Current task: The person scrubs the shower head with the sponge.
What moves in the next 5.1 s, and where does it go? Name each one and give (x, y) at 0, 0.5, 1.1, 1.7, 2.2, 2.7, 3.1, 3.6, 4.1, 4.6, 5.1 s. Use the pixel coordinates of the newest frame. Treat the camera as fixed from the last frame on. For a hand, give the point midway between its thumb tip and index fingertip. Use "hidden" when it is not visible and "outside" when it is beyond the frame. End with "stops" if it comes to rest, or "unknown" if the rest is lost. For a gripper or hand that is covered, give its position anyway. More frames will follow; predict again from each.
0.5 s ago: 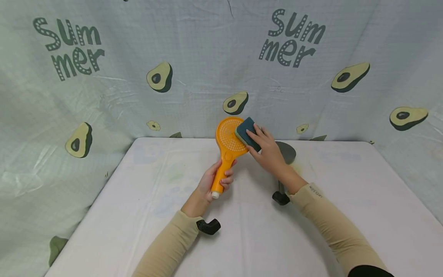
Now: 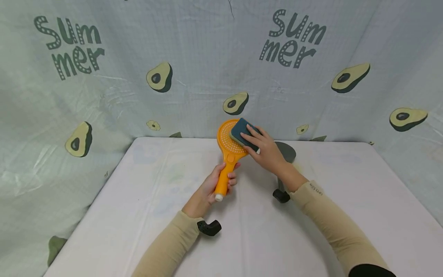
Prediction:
orange shower head: (232, 155) (231, 154) (229, 153) (234, 156) (237, 158) (237, 160) (240, 160) (241, 160) (238, 165) (241, 160) (236, 166)
blue-green sponge: (246, 135) (241, 136) (239, 139) (242, 138) (255, 128) (236, 139) (251, 129) (248, 130) (233, 142) (254, 126) (229, 145)
left hand: (230, 163) (230, 162) (228, 161) (231, 165) (233, 169) stops
right hand: (240, 141) (236, 144) (235, 144) (236, 145) (246, 134) (231, 146) (243, 134) (242, 136) (229, 148) (245, 131) (224, 151)

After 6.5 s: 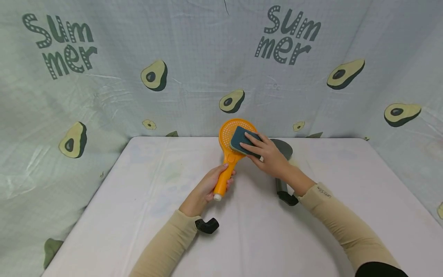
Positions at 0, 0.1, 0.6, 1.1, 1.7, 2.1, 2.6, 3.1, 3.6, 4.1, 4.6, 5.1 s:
blue-green sponge: (246, 142) (250, 140) (242, 145) (246, 147) (252, 145) (266, 139) (266, 140) (267, 138) (268, 126) (248, 125) (248, 125) (234, 139)
right hand: (241, 151) (245, 149) (239, 156) (244, 157) (250, 155) (262, 149) (262, 149) (264, 147) (263, 132) (241, 134) (242, 133) (230, 147)

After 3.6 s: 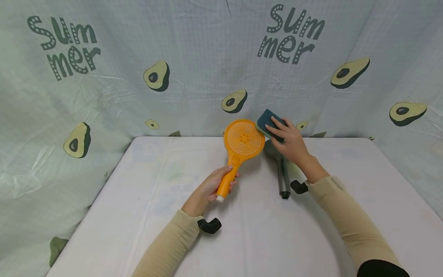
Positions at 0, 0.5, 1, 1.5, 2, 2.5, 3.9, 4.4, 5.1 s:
blue-green sponge: (271, 126) (250, 126) (250, 125) (236, 140) (256, 127) (241, 145) (242, 142) (253, 127) (251, 126)
right hand: (266, 132) (243, 134) (244, 133) (233, 147) (249, 135) (238, 152) (238, 149) (245, 134) (244, 134)

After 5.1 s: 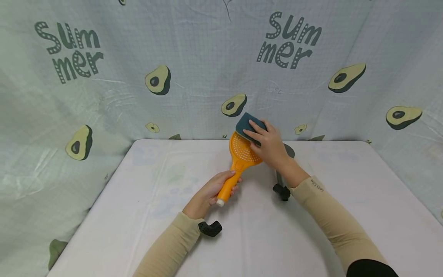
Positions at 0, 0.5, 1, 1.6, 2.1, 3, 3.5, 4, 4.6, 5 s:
orange shower head: (241, 161) (239, 159) (234, 160) (235, 157) (227, 152) (219, 153) (219, 157) (216, 155) (211, 154) (209, 153)
blue-green sponge: (251, 129) (261, 130) (241, 148) (267, 134) (265, 135) (255, 140) (249, 146) (240, 151) (232, 156) (237, 161)
left hand: (236, 173) (234, 171) (232, 169) (230, 167) (224, 160) (220, 157) (221, 159) (212, 154) (208, 154) (205, 154)
right hand: (244, 137) (253, 136) (238, 158) (261, 141) (261, 141) (250, 147) (245, 152) (237, 158) (227, 164) (232, 168)

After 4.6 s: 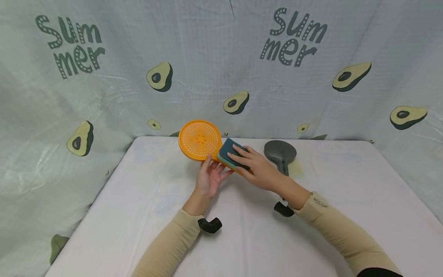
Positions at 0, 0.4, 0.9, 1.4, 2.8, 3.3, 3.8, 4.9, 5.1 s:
blue-green sponge: (234, 155) (239, 159) (235, 158) (233, 157) (238, 158) (250, 164) (238, 158) (247, 163) (249, 165)
right hand: (229, 163) (234, 167) (230, 165) (229, 164) (235, 161) (245, 163) (233, 158) (243, 168) (244, 171)

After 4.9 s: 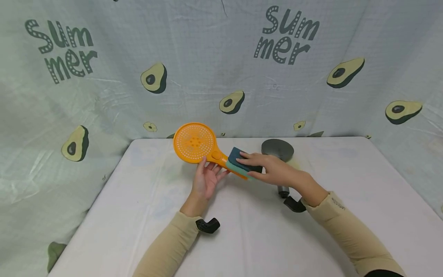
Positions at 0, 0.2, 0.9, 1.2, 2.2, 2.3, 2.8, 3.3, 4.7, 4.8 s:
orange shower head: (210, 152) (212, 153) (210, 151) (213, 152) (209, 150) (206, 149) (210, 149) (202, 148) (209, 152) (209, 152)
blue-green sponge: (243, 162) (245, 164) (240, 164) (234, 157) (233, 157) (238, 159) (236, 157) (239, 156) (231, 161) (234, 162)
left hand: (207, 154) (208, 154) (204, 152) (209, 152) (203, 150) (199, 149) (204, 150) (196, 148) (204, 153) (203, 153)
right hand: (239, 168) (241, 171) (235, 173) (230, 167) (230, 167) (234, 167) (232, 164) (235, 160) (227, 169) (229, 169)

